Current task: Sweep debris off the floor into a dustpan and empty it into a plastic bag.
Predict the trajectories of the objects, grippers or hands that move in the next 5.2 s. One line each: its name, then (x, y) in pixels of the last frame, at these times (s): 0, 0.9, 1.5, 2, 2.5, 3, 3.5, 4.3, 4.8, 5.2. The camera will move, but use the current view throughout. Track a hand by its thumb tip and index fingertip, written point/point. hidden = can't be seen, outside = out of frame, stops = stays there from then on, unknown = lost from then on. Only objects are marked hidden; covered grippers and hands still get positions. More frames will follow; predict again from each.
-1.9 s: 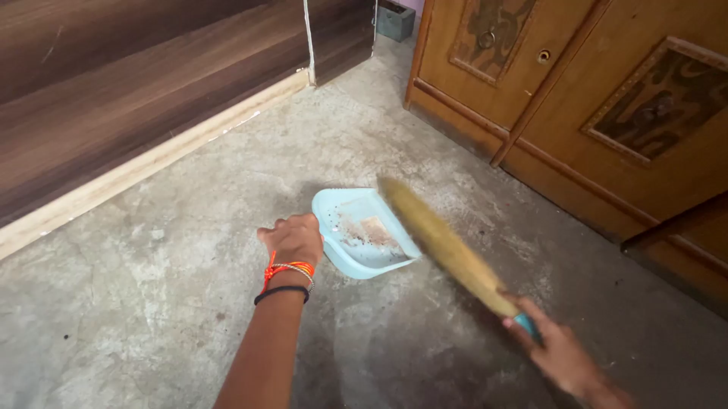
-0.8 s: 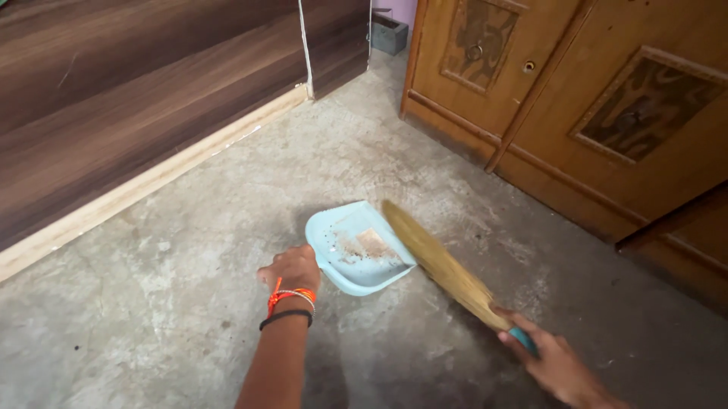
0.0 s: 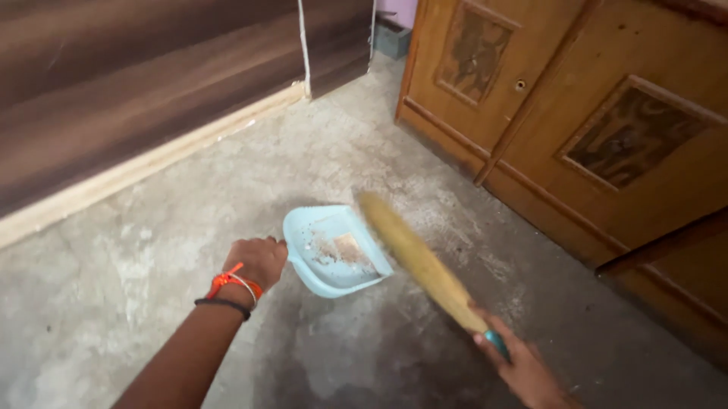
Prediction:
light blue dustpan: (333, 250) (325, 230) (305, 220) (300, 213) (301, 199) (302, 199) (306, 187) (293, 178) (296, 173) (290, 169)
grass broom with white handle: (435, 277) (460, 263) (390, 275) (389, 275) (390, 247) (437, 215) (439, 194) (407, 192) (424, 171) (374, 197)
left hand: (277, 254)/(277, 253) (280, 234)/(277, 222) (270, 223)/(262, 220) (260, 214)/(257, 210) (260, 204)/(254, 206) (250, 203)/(253, 191) (260, 182)/(261, 174) (244, 169)/(243, 169) (250, 166)/(251, 162) (244, 164)/(246, 165)
right hand: (478, 338)/(476, 306) (483, 329)/(492, 303) (426, 352)/(429, 318) (416, 340)/(423, 313) (404, 306)/(413, 280) (449, 258)/(457, 238) (457, 239)/(463, 221) (427, 235)/(429, 214) (438, 207)/(445, 191) (404, 241)/(398, 219)

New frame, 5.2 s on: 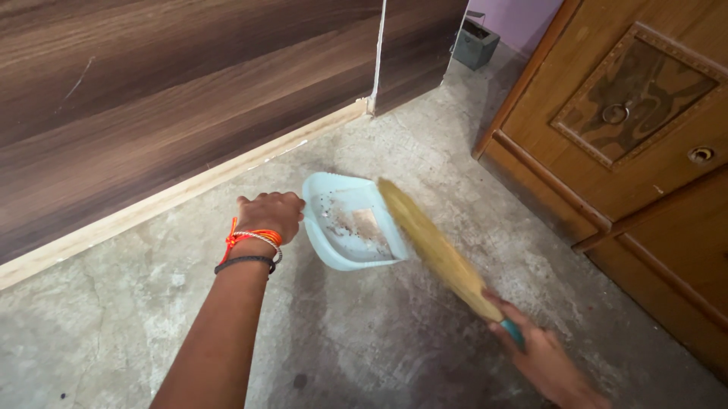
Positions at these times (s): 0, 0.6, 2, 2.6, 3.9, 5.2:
light blue dustpan: (350, 222) (339, 226) (356, 242) (356, 242) (349, 220) (345, 174)
grass broom with white handle: (450, 261) (441, 273) (450, 299) (507, 265) (472, 151) (505, 83)
left hand: (296, 215)/(298, 212) (290, 230)/(283, 220) (333, 200)/(335, 202) (332, 183)/(327, 186) (289, 237)/(290, 189) (491, 243)/(489, 248)
right hand: (492, 329)/(481, 292) (485, 335)/(477, 301) (522, 377)/(511, 337) (582, 330)/(557, 293) (493, 192)/(496, 169) (492, 116)/(497, 127)

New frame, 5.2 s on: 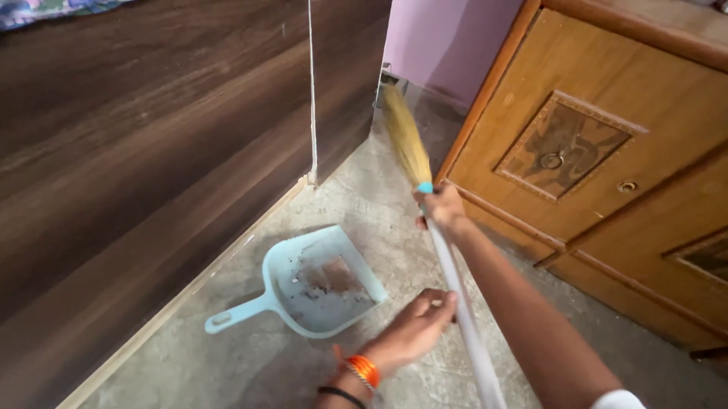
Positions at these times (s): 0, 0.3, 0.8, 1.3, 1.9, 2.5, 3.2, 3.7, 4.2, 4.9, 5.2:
grass broom with white handle: (417, 166) (424, 155) (413, 164) (413, 160) (405, 158) (392, 186) (389, 191) (399, 190) (402, 208) (395, 190) (404, 207)
left hand: (452, 301)/(450, 302) (425, 289)/(421, 269) (371, 246)/(368, 226) (342, 211)/(341, 181) (323, 192)/(336, 178) (317, 197)/(334, 187) (310, 199)/(332, 184) (311, 209)/(330, 191) (311, 211)/(328, 193) (300, 216)/(316, 198) (301, 216)/(320, 194)
right hand: (416, 192)/(422, 199) (408, 186)/(432, 179) (387, 199)/(416, 183) (395, 183)/(408, 180) (396, 200)/(409, 183) (405, 235)/(408, 210) (404, 231)/(397, 207) (415, 225)/(419, 227) (425, 254)/(432, 233) (396, 223)/(404, 201) (413, 237)/(417, 210)

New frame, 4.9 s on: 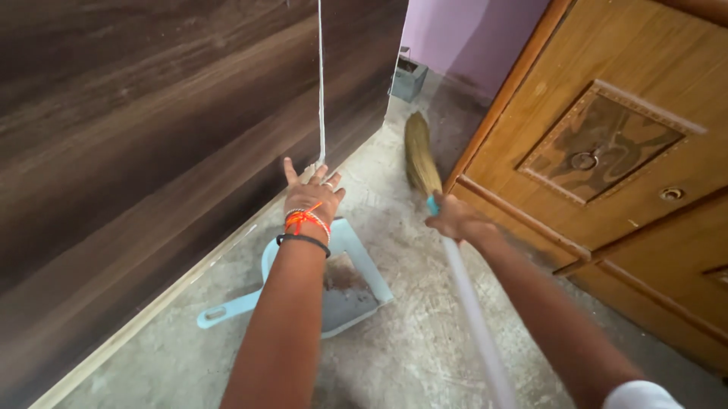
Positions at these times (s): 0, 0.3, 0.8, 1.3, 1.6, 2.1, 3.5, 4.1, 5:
grass broom with white handle: (429, 184) (439, 204) (446, 208) (452, 248) (465, 229) (422, 203) (442, 276) (412, 255) (397, 296)
left hand: (324, 212)/(342, 191) (326, 211)/(346, 187) (339, 212)/(360, 195) (328, 223)/(351, 209) (328, 219)/(344, 208) (316, 223)/(340, 209) (317, 224)/(336, 215) (278, 249)/(299, 232) (253, 254)/(258, 254)
right hand: (430, 221)/(437, 196) (449, 238)/(451, 206) (436, 244)/(442, 216) (446, 290)/(450, 250) (470, 272)/(460, 229) (427, 242)/(423, 203) (457, 337)/(453, 289) (432, 297)/(426, 261) (447, 340)/(431, 298)

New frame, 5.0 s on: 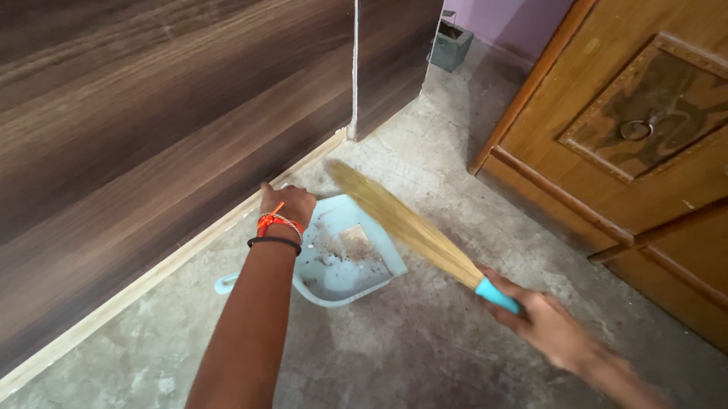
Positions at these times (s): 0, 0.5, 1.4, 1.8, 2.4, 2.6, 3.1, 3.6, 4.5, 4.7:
grass broom with white handle: (449, 259) (456, 258) (468, 254) (496, 262) stops
left hand: (298, 206)/(304, 207) (324, 187)/(331, 174) (327, 184)/(332, 186) (342, 180)/(343, 185) (402, 187)/(392, 164) (399, 179)/(388, 153) (393, 155)/(400, 137) (398, 148)/(406, 125) (406, 178)/(407, 180) (405, 177)/(407, 180)
right hand: (491, 316)/(479, 271) (509, 325)/(499, 278) (522, 320)/(507, 275) (453, 246)/(454, 207) (430, 195)/(433, 171) (436, 180)/(422, 154) (420, 185)/(415, 141) (416, 156)/(409, 122) (432, 191)/(428, 153) (437, 177)/(431, 168)

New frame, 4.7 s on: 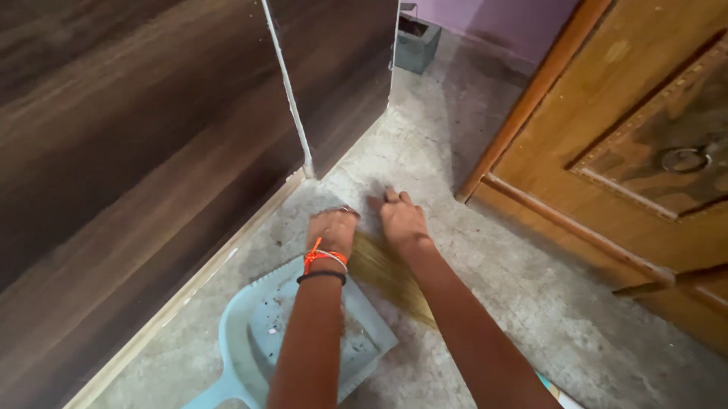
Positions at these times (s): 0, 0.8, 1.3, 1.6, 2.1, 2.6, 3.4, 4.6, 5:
grass broom with white handle: (407, 295) (407, 295) (407, 295) (407, 295) (407, 295) (407, 295) (460, 286) (416, 197) (399, 192)
left hand: (347, 221)/(351, 223) (319, 237)/(332, 225) (277, 274)/(275, 294) (284, 313)/(276, 309) (261, 338)/(275, 302) (358, 352)/(376, 302) (498, 325)/(500, 318) (305, 297)/(325, 256) (294, 299)/(304, 264)
right hand: (387, 216)/(379, 205) (353, 251)/(360, 244) (321, 302)/(319, 301) (298, 332)/(297, 330) (381, 344)/(370, 320) (433, 367)/(406, 317) outside/(565, 371) (432, 268)/(444, 226) (414, 251)/(419, 219)

